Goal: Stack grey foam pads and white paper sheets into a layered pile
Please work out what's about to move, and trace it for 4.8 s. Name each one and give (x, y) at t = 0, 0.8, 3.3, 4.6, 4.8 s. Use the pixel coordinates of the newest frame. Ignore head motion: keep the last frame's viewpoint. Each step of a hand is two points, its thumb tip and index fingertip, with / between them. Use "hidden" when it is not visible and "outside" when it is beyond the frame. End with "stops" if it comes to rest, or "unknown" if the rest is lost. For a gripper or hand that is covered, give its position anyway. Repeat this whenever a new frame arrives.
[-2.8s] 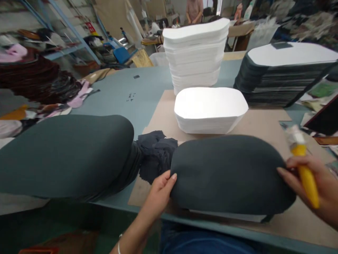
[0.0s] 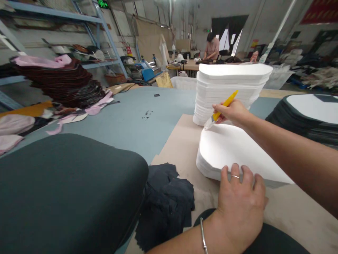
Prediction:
yellow-handled glue brush: (221, 109) (291, 118) outside outside hidden
white oval paper sheet: (240, 152) (240, 152) (244, 146) outside outside
left hand: (268, 196)/(258, 176) (262, 191)/(259, 174) (279, 131)/(272, 133) (280, 156)/(279, 178) (223, 231)/(211, 242)
right hand: (209, 107)/(215, 112) (280, 121)/(278, 124) (335, 163)/(323, 161) outside outside

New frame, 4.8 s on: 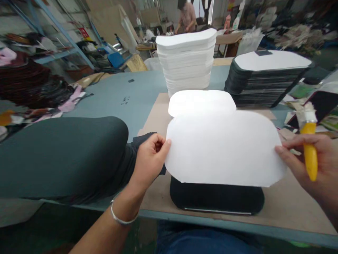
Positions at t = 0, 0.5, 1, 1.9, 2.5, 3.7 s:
yellow-handled glue brush: (309, 143) (272, 180) (271, 181) (272, 179) (276, 178) (249, 167)
white oval paper sheet: (224, 149) (217, 181) (215, 179) (219, 184) (220, 179) (216, 182)
left hand: (171, 142)/(166, 149) (177, 174)/(175, 182) (177, 173)/(174, 182) (176, 176)/(175, 181) (178, 173)/(176, 180) (211, 178)/(211, 160)
right hand: (278, 151)/(288, 146) (256, 186)/(260, 184) (254, 185)/(259, 183) (258, 189)/(263, 183) (258, 183)/(266, 179) (239, 175)/(237, 171)

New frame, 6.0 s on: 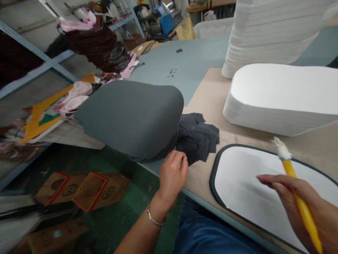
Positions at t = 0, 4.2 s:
dark grey oval foam pad: (132, 116) outside
left hand: (184, 158)/(187, 161) (233, 149)/(228, 146)

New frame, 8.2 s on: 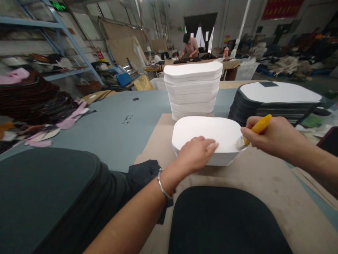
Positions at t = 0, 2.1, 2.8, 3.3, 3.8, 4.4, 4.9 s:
yellow-handled glue brush: (255, 132) (242, 128) (293, 163) outside outside outside (301, 246)
white oval paper sheet: (210, 134) hidden (221, 81) (251, 206) (235, 246) (232, 240) (229, 239)
right hand: (241, 131)/(249, 137) (232, 138)/(233, 135) (227, 153)/(225, 148) (329, 222)/outside outside outside outside/(288, 248)

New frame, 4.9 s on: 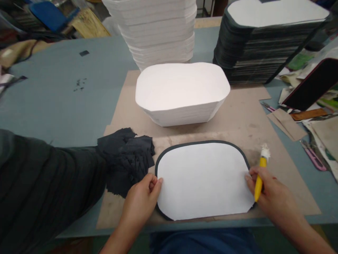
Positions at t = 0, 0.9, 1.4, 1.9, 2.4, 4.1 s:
yellow-handled glue brush: (261, 173) (269, 174) (264, 173) (260, 173) (219, 158) (201, 187)
left hand: (162, 179)/(158, 188) (164, 178)/(160, 188) (163, 176)/(157, 185) (205, 178)/(204, 157) (208, 182)/(203, 157) (112, 199)/(117, 199)
right hand: (248, 181)/(251, 176) (253, 184)/(260, 177) (252, 180)/(252, 175) (250, 180)/(250, 176) (208, 168)/(209, 165) (190, 197)/(184, 187)

